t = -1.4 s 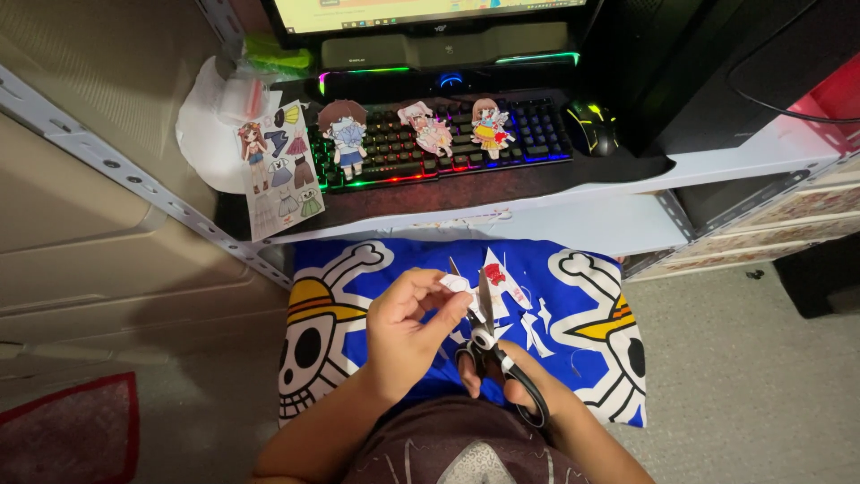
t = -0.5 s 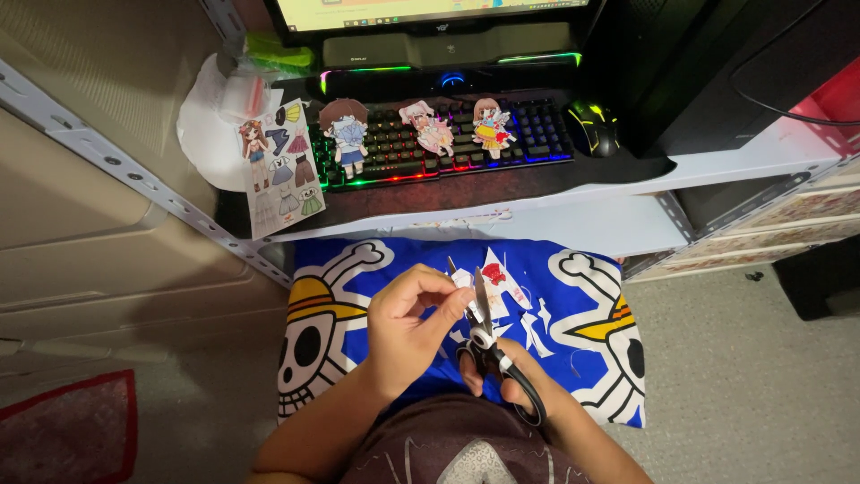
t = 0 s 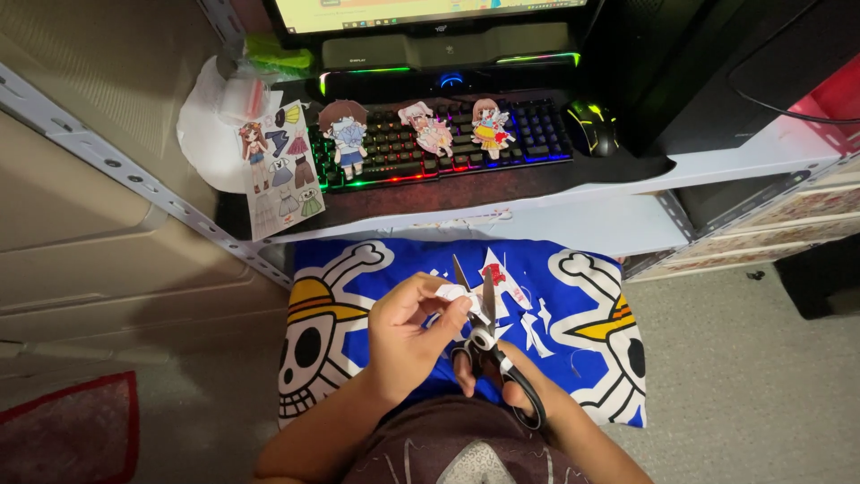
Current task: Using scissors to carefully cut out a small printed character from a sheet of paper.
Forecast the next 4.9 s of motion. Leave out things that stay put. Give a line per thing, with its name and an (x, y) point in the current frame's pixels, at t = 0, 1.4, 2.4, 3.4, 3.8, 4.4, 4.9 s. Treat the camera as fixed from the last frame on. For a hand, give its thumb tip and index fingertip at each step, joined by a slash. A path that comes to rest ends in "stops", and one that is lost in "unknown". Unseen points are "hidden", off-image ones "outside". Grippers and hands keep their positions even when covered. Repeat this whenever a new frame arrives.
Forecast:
left hand: (466, 303)/(461, 303) (462, 314)/(450, 321) (457, 308)/(449, 314) (458, 303)/(455, 295) (458, 306)/(455, 297) (459, 303)/(455, 298) (460, 301)/(451, 302)

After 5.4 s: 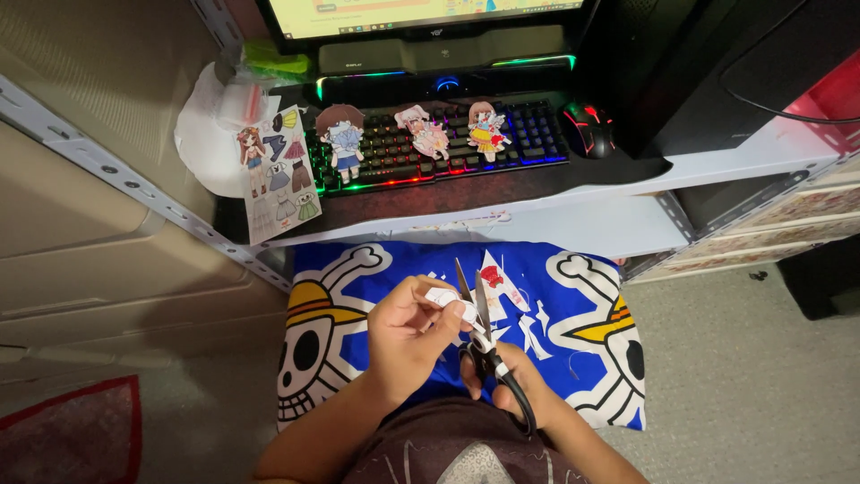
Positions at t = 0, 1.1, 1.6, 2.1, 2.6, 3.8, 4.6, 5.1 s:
small white printed paper piece: (451, 301) (453, 295) (461, 285) (466, 288) (470, 290) (476, 295) (477, 304) (476, 312)
left hand: (462, 308)/(453, 307) (460, 305)/(446, 312) (468, 308)/(460, 318) (471, 311)/(462, 322) stops
right hand: (503, 395)/(467, 382) (501, 398)/(456, 369) (496, 393)/(477, 385) (500, 395)/(459, 361) (499, 393)/(464, 361) (502, 396)/(476, 383) (501, 399)/(467, 377) (501, 400)/(478, 385)

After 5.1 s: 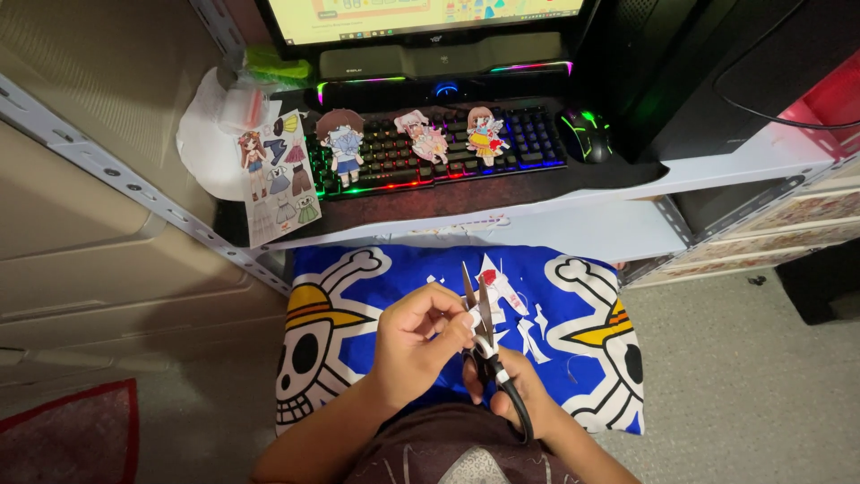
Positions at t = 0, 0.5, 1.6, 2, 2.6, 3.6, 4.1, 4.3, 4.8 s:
black and white scissors: (485, 343) (486, 344) (484, 347) (482, 346) (481, 348) (563, 302) (556, 292) stops
left hand: (470, 317)/(464, 328) (474, 319)/(467, 330) (468, 317)/(463, 329) (469, 317)/(463, 327) (466, 317)/(460, 331) (469, 319)/(472, 322) (481, 326)/(481, 320) (476, 321)/(476, 319) (478, 318)/(479, 310)
right hand: (501, 403)/(478, 389) (502, 403)/(472, 386) (502, 407)/(470, 382) (499, 406)/(470, 389) (498, 409)/(469, 387) (499, 342)/(499, 320) (489, 331)/(501, 318) (497, 329)/(504, 315) (496, 335)/(505, 320)

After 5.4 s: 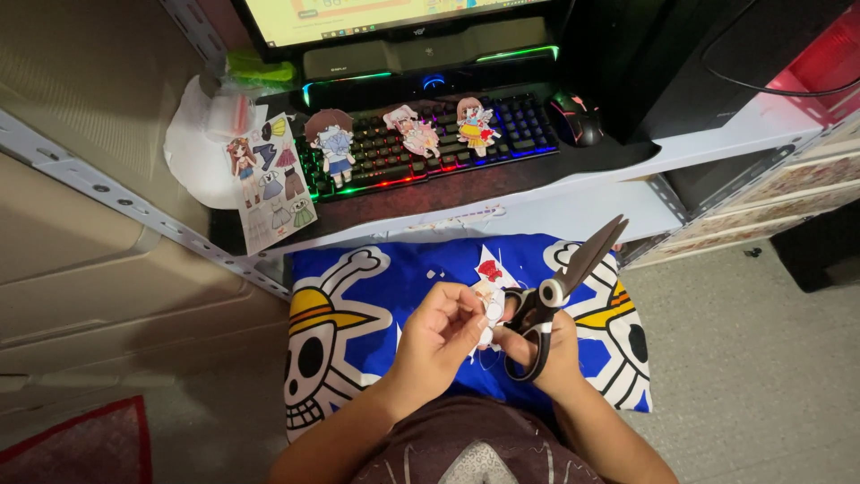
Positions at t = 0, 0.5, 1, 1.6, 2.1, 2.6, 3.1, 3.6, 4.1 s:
black and white scissors: (552, 293) (539, 305) (539, 303) (538, 292) (485, 338) (481, 339) (479, 339) stops
small white printed paper piece: (490, 315) (491, 314) (488, 314) (477, 317) (477, 305) (474, 320) (469, 317) (465, 315) (464, 313)
left hand: (484, 320)/(481, 309) (484, 324)/(484, 314) (485, 322)/(483, 305) (473, 313)/(462, 293) (474, 313)/(477, 294) (471, 318)/(467, 310) (465, 316)/(457, 299) (461, 316)/(455, 291) (459, 312)/(456, 293)
right hand: (494, 330)/(505, 322) (495, 334)/(503, 326) (494, 333)/(501, 321) (482, 332)/(493, 321) (482, 402)/(459, 368) (484, 403)/(457, 364) (490, 398)/(457, 366) (496, 395)/(461, 369) (496, 383)/(459, 368)

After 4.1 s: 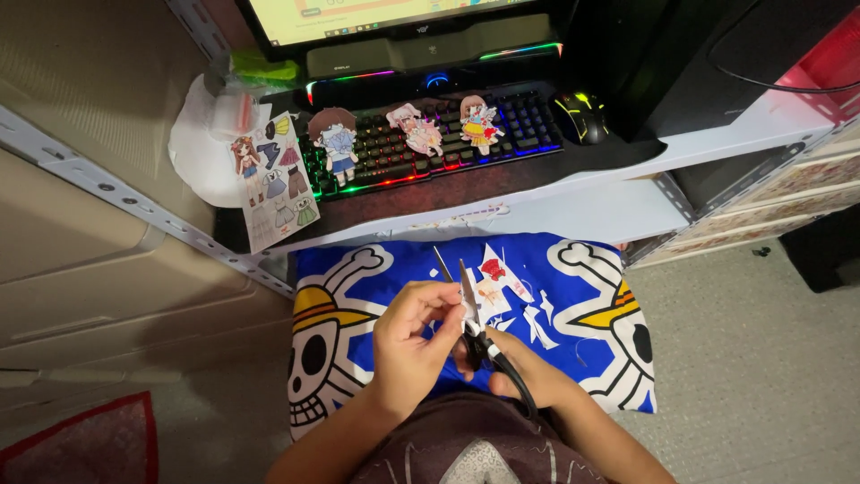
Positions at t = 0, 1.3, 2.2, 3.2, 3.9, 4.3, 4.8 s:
small white printed paper piece: (466, 311) (465, 308) (465, 295) (450, 293) stops
left hand: (462, 309)/(458, 290) (462, 310)/(458, 303) (463, 313)/(459, 308) (445, 291)/(417, 252) (443, 294)/(415, 263) (443, 296)/(418, 265) (444, 301)/(427, 274)
right hand: (498, 381)/(462, 365) (489, 383)/(447, 356) (486, 379)/(438, 341) (489, 380)/(452, 363) (488, 379)/(456, 366) (490, 377)/(444, 353) (495, 378)/(443, 354)

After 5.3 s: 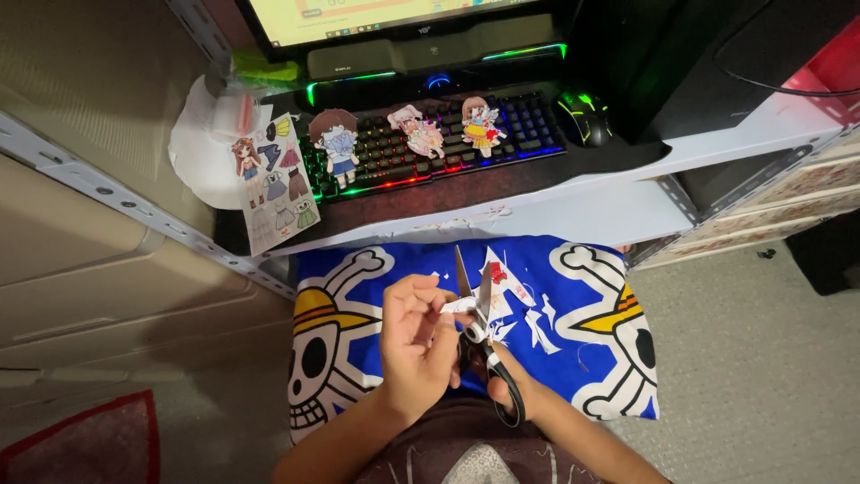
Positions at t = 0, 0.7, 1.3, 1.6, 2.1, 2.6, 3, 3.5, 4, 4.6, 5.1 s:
right hand: (501, 386)/(441, 355) (498, 384)/(445, 369) (496, 387)/(443, 366) (494, 385)/(442, 319) (494, 388)/(449, 370) (488, 388)/(449, 363) (488, 386)/(453, 365) (489, 388)/(457, 368) (491, 389)/(463, 375) (490, 392)/(469, 380) (490, 392)/(468, 382)

